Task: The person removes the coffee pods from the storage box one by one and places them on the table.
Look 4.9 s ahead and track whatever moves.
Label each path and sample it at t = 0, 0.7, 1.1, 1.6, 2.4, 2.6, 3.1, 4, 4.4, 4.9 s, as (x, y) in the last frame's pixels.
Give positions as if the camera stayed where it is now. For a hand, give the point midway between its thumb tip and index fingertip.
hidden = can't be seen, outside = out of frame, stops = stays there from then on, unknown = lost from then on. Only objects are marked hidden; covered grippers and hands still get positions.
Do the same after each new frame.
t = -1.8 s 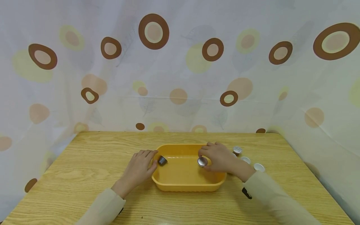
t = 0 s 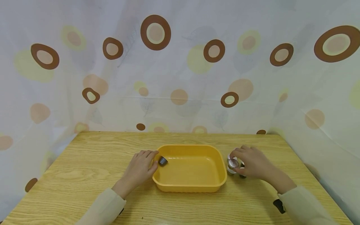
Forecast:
dark coffee pod with silver lid: (233, 164) (233, 172) (233, 176) (233, 180) stops
right hand: (234, 162) (233, 171) (232, 175) (233, 179) (234, 179) (233, 179) (234, 178) (231, 167) (225, 160) (215, 158)

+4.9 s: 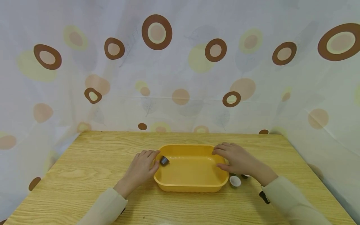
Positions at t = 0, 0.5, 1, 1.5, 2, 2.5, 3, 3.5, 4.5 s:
right hand: (217, 158) (208, 159) (201, 159) (194, 157) (188, 154) (181, 156) (176, 158) (173, 159) (173, 162)

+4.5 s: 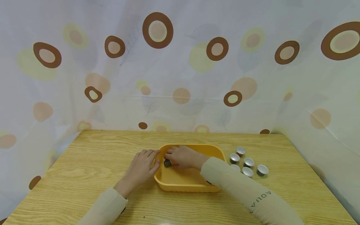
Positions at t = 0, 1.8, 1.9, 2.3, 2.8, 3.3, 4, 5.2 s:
dark coffee pod with silver lid: (168, 163) (173, 162) (174, 160) (177, 157) (183, 154) (194, 152) (210, 149) (242, 148)
right hand: (174, 161) (178, 160) (178, 159) (181, 157) (185, 153) (194, 151) (209, 149) (237, 148)

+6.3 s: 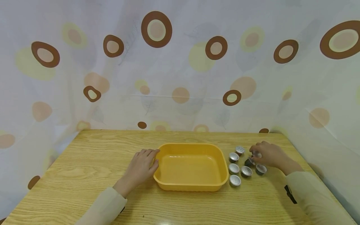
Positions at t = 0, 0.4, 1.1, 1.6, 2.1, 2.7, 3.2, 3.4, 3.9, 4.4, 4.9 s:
right hand: (252, 155) (253, 155) (252, 156) (253, 155) (252, 154) (251, 156) (250, 162) stops

